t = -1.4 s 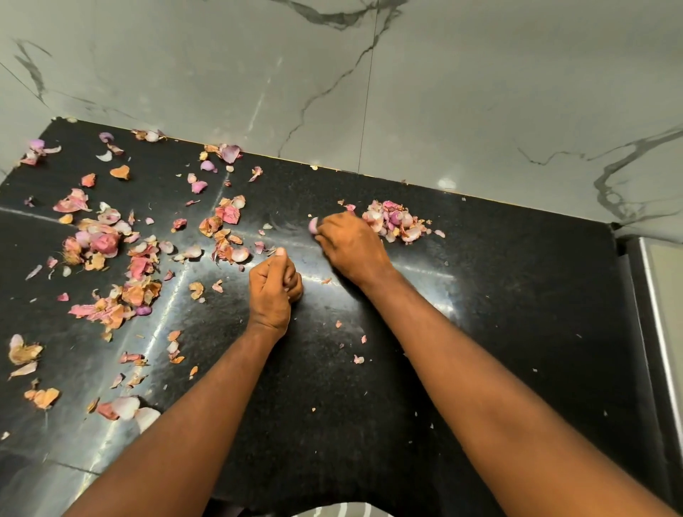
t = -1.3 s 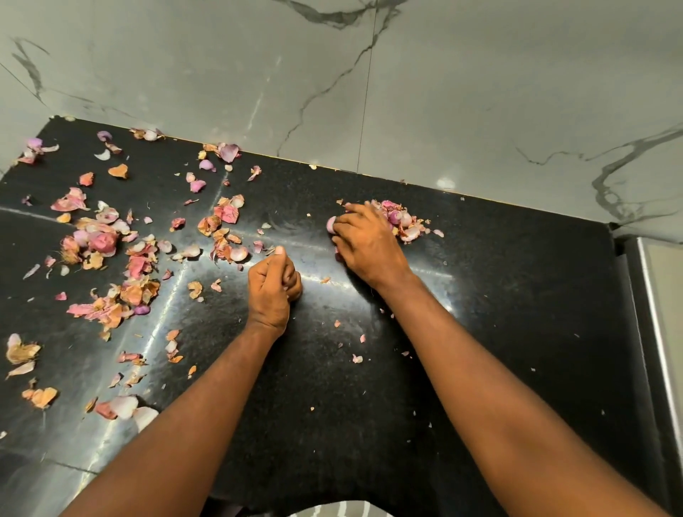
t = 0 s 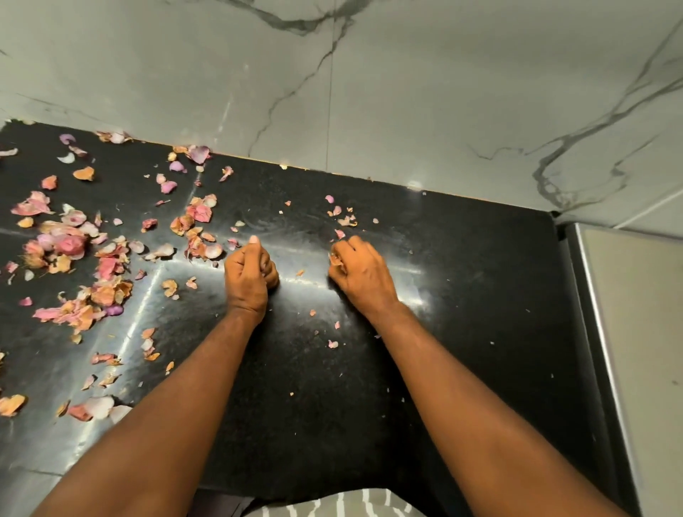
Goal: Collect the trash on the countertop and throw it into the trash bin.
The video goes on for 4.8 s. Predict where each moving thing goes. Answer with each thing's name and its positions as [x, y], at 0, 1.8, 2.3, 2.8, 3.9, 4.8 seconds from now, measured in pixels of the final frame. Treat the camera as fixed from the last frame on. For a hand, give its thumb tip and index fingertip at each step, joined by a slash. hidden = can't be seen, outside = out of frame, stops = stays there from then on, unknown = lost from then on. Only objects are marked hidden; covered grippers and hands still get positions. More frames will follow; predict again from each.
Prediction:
handful of pink and purple peels: [336, 259] hidden hidden [244, 311] [283, 343] [299, 360]
left hand: [258, 239]/[262, 269] [326, 299]/[350, 272] unknown
right hand: [335, 260]/[339, 259] [338, 314]/[362, 263] [281, 365]/[329, 271] [321, 309]/[351, 270] [342, 337]/[340, 330] [310, 384]/[302, 379]

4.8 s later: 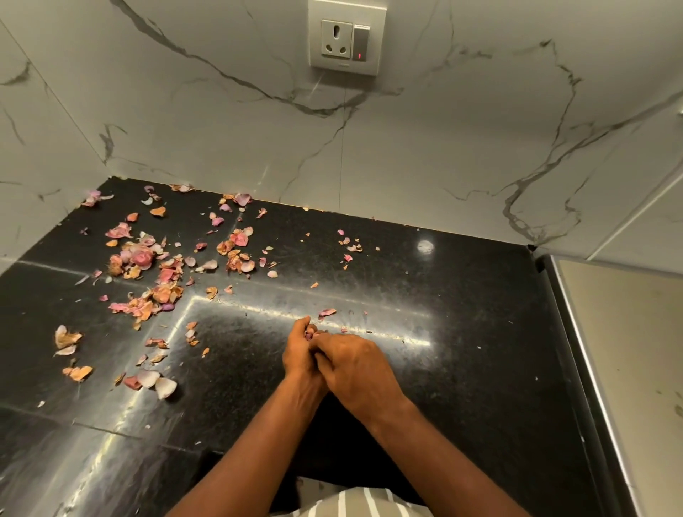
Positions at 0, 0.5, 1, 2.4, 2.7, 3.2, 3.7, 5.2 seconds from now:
handful of pink and purple peels: [311, 333] [271, 347] [268, 350] [272, 354] [274, 355] [274, 356] [274, 356] [273, 363]
left hand: [312, 320]/[310, 337] [259, 318]/[256, 334] [259, 319]/[255, 334] [265, 321]/[264, 336] [266, 320]/[265, 336] [265, 320]/[266, 335] [266, 320]/[265, 337] [266, 326]/[266, 344]
right hand: [318, 349]/[312, 349] [330, 343]/[342, 308] [356, 337]/[350, 332] [344, 341]/[340, 340] [363, 327]/[356, 327] [333, 340]/[335, 340] [352, 344]/[353, 333] [324, 304]/[326, 302]

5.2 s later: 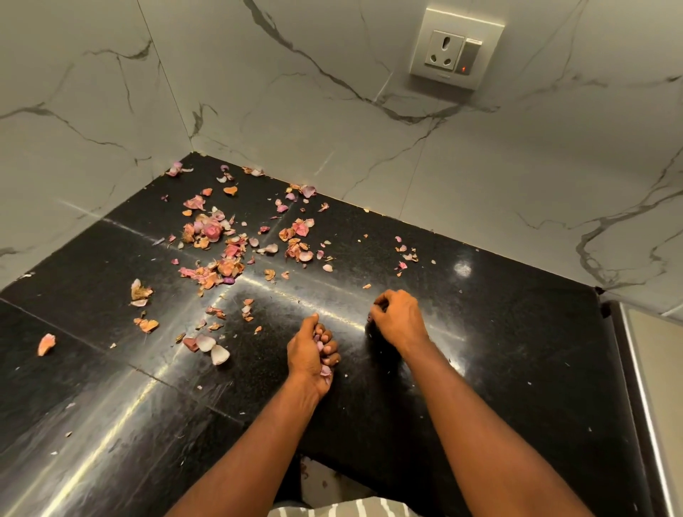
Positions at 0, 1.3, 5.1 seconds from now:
left hand: [320, 317]/[320, 334] [292, 336]/[320, 351] outside
right hand: [376, 307]/[378, 305] [334, 342]/[320, 331] [278, 477]/[276, 456]

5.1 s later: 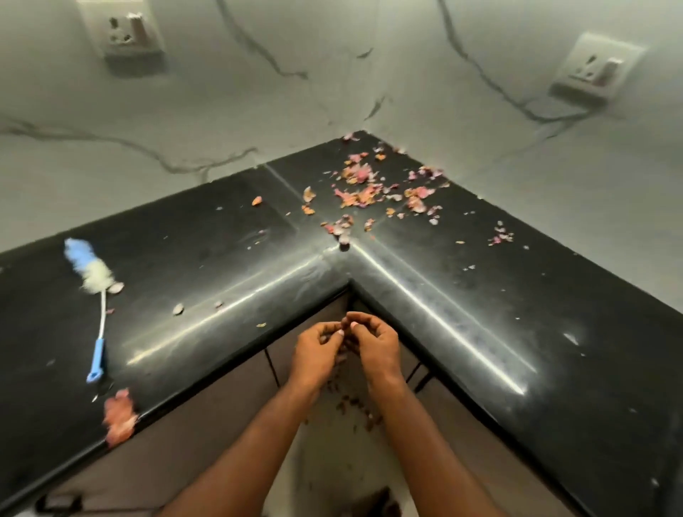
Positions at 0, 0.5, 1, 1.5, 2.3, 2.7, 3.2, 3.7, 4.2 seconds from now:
small bunch of pink peel scraps: [499, 235] [499, 235] [499, 235] [499, 235] [497, 238] [497, 236] [493, 246] [492, 252] [488, 250]
left hand: [341, 334]/[346, 330] [443, 309]/[444, 303] [453, 282]/[455, 248] [439, 275]/[447, 227] stops
right hand: [356, 321]/[357, 314] [452, 305]/[448, 297] [486, 281]/[482, 270] [448, 267]/[467, 254] [506, 221]/[505, 210] [502, 251]/[488, 238] [506, 248]/[497, 241] [499, 236]/[501, 224] [497, 243]/[487, 238]

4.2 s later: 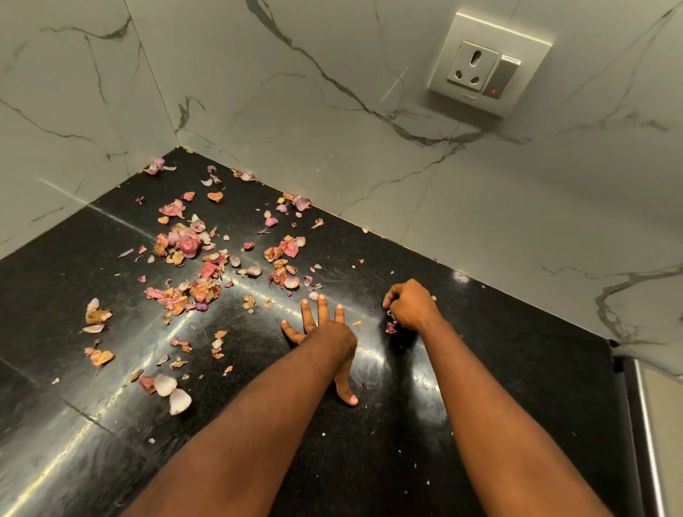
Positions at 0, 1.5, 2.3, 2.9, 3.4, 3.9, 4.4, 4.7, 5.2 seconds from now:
small bunch of pink peel scraps: [392, 322] [390, 316] [390, 324] [389, 330] [387, 349] [388, 329] [373, 332] [381, 336] [344, 356]
left hand: [348, 401]/[334, 306] [341, 394]/[336, 306] [340, 389]/[334, 307] [343, 397]/[334, 305] [353, 405]/[335, 304] [354, 405]/[337, 311] [353, 400]/[336, 317] [354, 397]/[334, 319] [306, 336]/[346, 342]
right hand: [400, 308]/[386, 308] [394, 316]/[391, 311] [387, 310]/[395, 306] [403, 319]/[399, 326] [406, 344]/[385, 335] [389, 335]/[393, 323] [392, 334]/[386, 333] [387, 356]/[385, 354] [336, 362]/[331, 356]

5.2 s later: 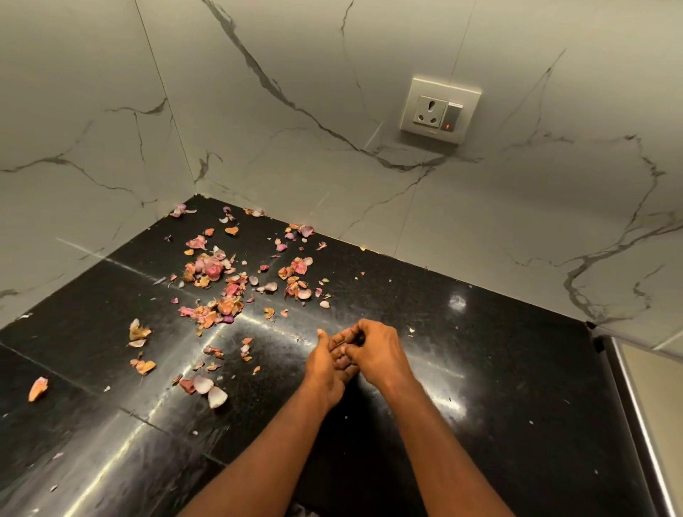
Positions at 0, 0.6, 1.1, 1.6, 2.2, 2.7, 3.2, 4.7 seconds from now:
small bunch of pink peel scraps: [356, 352] [316, 377] [319, 374] [319, 375] [321, 381] [322, 381] [320, 384] hidden
left hand: [322, 332]/[357, 335] [308, 340]/[340, 349] [309, 338]/[340, 349] [309, 342]/[337, 352] [312, 343]/[341, 354] [312, 342]/[342, 353] [309, 343]/[341, 353] [308, 333]/[343, 331]
right hand: [351, 349]/[346, 344] [376, 328]/[401, 330] [394, 335]/[396, 335] [399, 346]/[404, 344] [330, 365]/[323, 358] [392, 342]/[405, 343] [392, 340]/[392, 342] [335, 346]/[321, 336]

